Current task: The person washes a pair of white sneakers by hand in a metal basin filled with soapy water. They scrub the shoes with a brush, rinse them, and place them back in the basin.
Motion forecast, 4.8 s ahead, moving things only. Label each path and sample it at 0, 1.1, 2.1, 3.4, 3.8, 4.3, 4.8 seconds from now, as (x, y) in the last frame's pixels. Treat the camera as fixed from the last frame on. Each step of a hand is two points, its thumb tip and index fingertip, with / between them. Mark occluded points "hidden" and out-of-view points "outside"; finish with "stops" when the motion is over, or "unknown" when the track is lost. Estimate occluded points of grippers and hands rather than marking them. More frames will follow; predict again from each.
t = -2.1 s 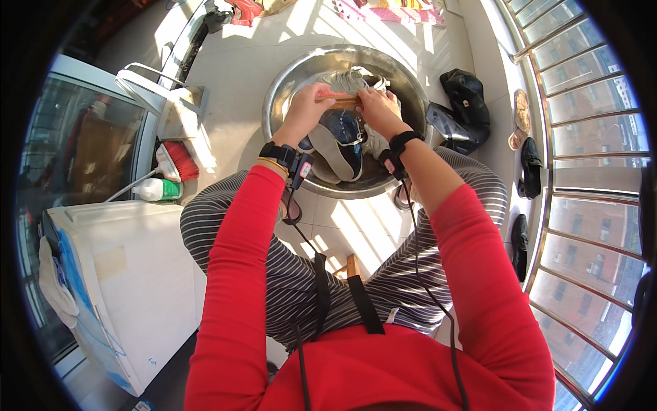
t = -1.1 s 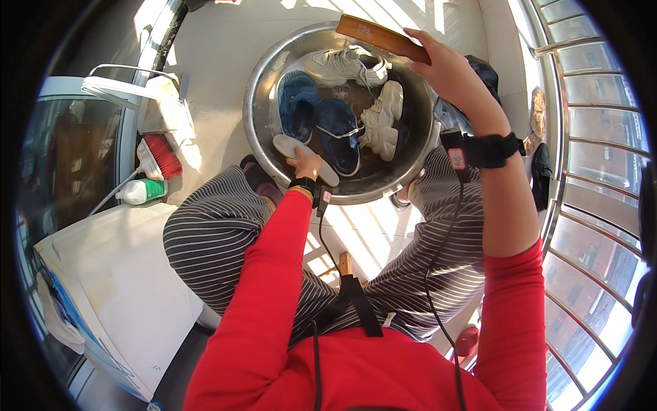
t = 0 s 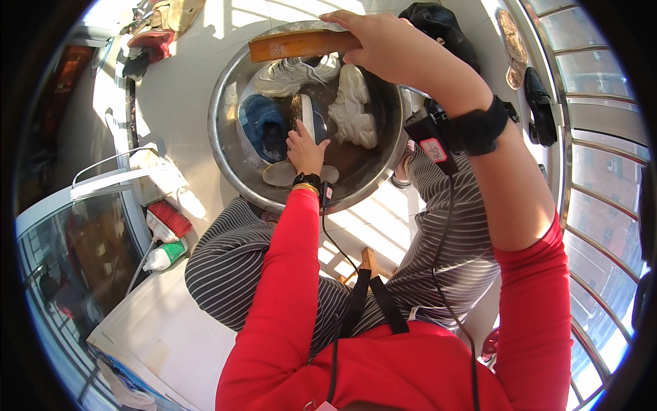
wooden scrub brush with red bristles: (306, 44) (313, 55) (313, 65) (303, 112) (309, 145) (320, 142) (328, 149)
navy blue shoe with white sole: (309, 123) (308, 128) (308, 128) (295, 133) (304, 171) (311, 176) (318, 182)
left hand: (321, 141)/(300, 122) (257, 136)/(248, 135) (286, 147)/(281, 129) (277, 138)/(297, 136) (282, 171)/(299, 165) (287, 178)/(302, 170) (290, 182)/(304, 174)
right hand: (346, 53)/(322, 16) (356, 64)/(325, 25) (356, 69)/(321, 33) (319, 119)/(307, 109) (318, 154)/(308, 144) (327, 152)/(318, 140) (337, 160)/(331, 149)

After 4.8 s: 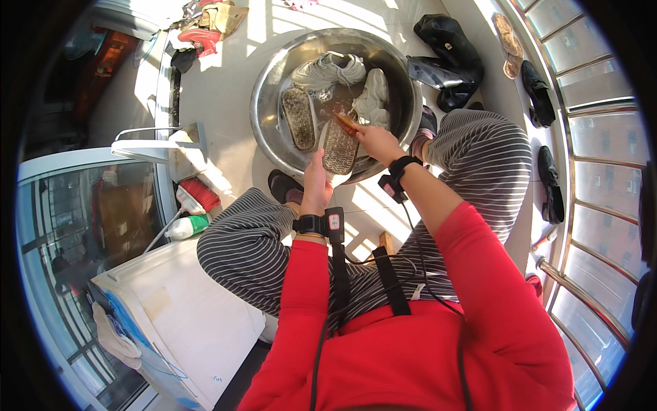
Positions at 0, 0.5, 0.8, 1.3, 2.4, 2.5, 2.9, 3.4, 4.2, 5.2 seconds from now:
wooden scrub brush with red bristles: (351, 126) (353, 124) (337, 132) (340, 121) (340, 116) (332, 130) (357, 113) (364, 115) (353, 114) (347, 119)
navy blue shoe with white sole: (340, 146) (339, 145) (325, 140) (330, 146) (329, 143) (320, 138) (343, 146) (346, 148) (347, 146) (339, 140)
left hand: (316, 149)/(329, 147) (315, 147)/(328, 143) (303, 147)/(319, 142) (305, 151)/(321, 146) (304, 150)/(317, 146) (297, 147)/(311, 142) (315, 154)/(327, 150) (317, 158)/(329, 154) (325, 148)/(332, 148) (314, 139)/(325, 137)
right hand: (358, 135)/(353, 128) (358, 136)/(352, 123) (349, 145)/(342, 133) (352, 134)/(344, 123) (351, 131)/(344, 118) (348, 146)/(341, 130) (362, 126)/(357, 116) (367, 125)/(362, 116) (359, 128)/(353, 114) (360, 141)/(350, 123)

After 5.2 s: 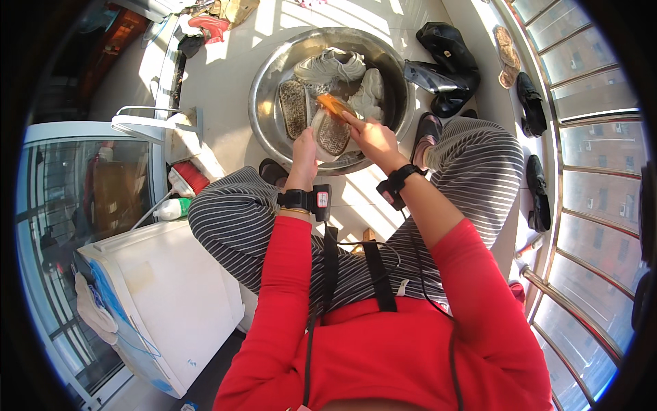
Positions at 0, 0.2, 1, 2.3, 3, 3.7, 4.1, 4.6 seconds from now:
wooden scrub brush with red bristles: (341, 111) (335, 117) (335, 121) (352, 119) (327, 127) (326, 136) (359, 118) (335, 127)
navy blue shoe with white sole: (332, 130) (330, 129) (311, 118) (320, 125) (315, 118) (315, 123) (332, 137) (313, 125)
left hand: (307, 128)/(318, 128) (309, 126)/(321, 125) (290, 126)/(306, 119) (291, 128)/(308, 126) (287, 120)/(304, 118) (290, 125)/(305, 123) (304, 136)/(319, 135) (285, 129)/(302, 126)
right hand: (351, 133)/(343, 116) (346, 137)/(337, 120) (352, 141)/(343, 122) (359, 134)/(355, 120) (344, 150)/(335, 131) (349, 159)/(336, 140) (363, 130)/(358, 117) (349, 150)/(341, 131)

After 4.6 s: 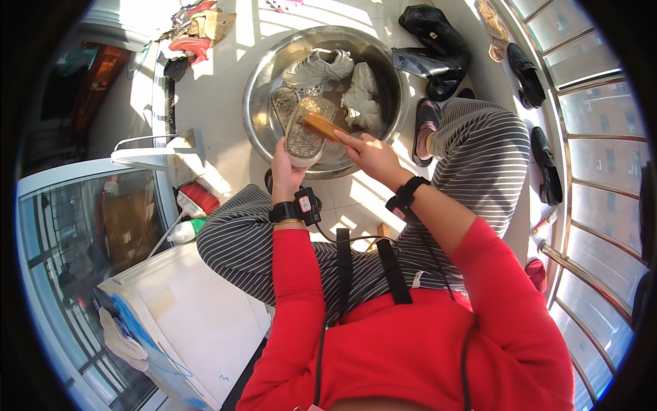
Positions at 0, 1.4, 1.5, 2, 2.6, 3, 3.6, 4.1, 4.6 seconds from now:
wooden scrub brush with red bristles: (331, 129) (357, 113) (344, 107) (340, 120) (377, 106) (371, 100) (371, 90) (358, 91) (370, 85)
navy blue shoe with white sole: (309, 130) (334, 140) (329, 136) (312, 123) (321, 120) (323, 126) (330, 129) stops
left hand: (282, 139)/(299, 133) (305, 139)/(321, 135) (304, 137)/(318, 135) (288, 130)/(303, 126) (325, 125)/(318, 119) (332, 111)/(327, 103) (315, 59)/(310, 59) (305, 63)/(302, 64) (245, 78)/(246, 77)
right hand: (349, 150)/(338, 132) (364, 126)/(359, 115) (353, 123)/(347, 111) (355, 136)/(349, 118) (385, 110)/(377, 109) (380, 100)/(371, 108) (383, 93)/(371, 95) (375, 99)/(357, 90) (385, 92)/(371, 88)

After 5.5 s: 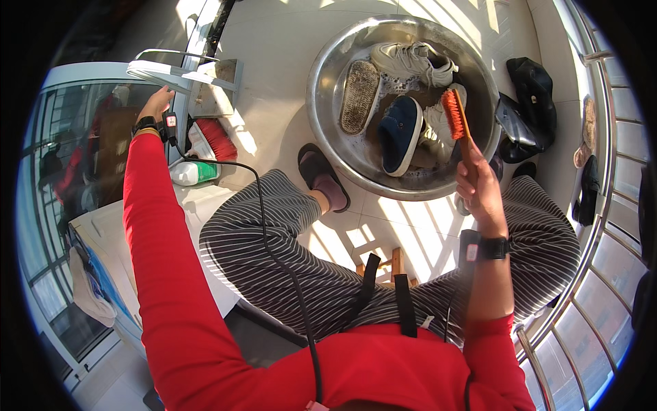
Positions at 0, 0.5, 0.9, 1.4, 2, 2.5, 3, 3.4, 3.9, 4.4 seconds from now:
wooden scrub brush with red bristles: (472, 141) (461, 135) (456, 134) (450, 132) (417, 133) (423, 138) (430, 122) (450, 122) (431, 138) (426, 120)
navy blue shoe with white sole: (359, 97) (359, 97) (363, 97) (367, 94) (396, 135) (407, 127) (415, 140) (431, 156) (407, 132) (409, 133)
left hand: (174, 92)/(166, 88) (343, 103)/(345, 99) (354, 108)/(355, 112) (352, 96)/(362, 101) (363, 122)/(376, 122) (373, 109)/(384, 111) (382, 119)/(390, 120) (395, 132)/(402, 135) (374, 111)/(382, 112) (373, 109)/(386, 109)

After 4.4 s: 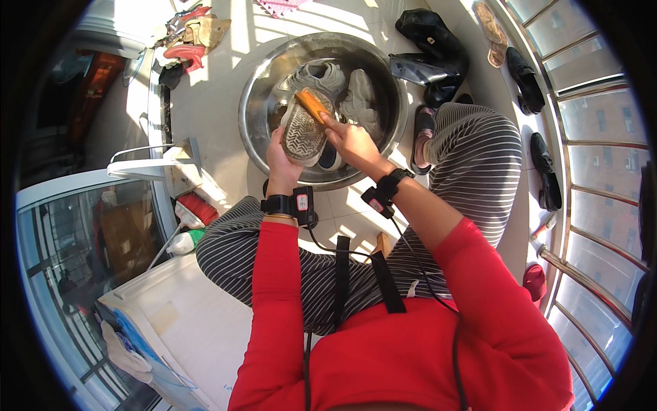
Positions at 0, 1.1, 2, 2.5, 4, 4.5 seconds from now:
wooden scrub brush with red bristles: (319, 112) (312, 125) (345, 108) (332, 123) (344, 106) (309, 130)
navy blue shoe with white sole: (306, 128) (310, 120) (328, 135) (301, 122) (325, 136) (311, 131)
left hand: (281, 127)/(290, 122) (285, 120)/(300, 112) (306, 131)/(321, 125) (278, 124)/(292, 115) (299, 135)/(313, 129) (286, 126)/(300, 119)
right hand: (330, 133)/(325, 115) (325, 149)/(316, 130) (348, 119)/(347, 110) (341, 143)/(337, 125) (346, 117)/(345, 107) (321, 153)/(313, 133)

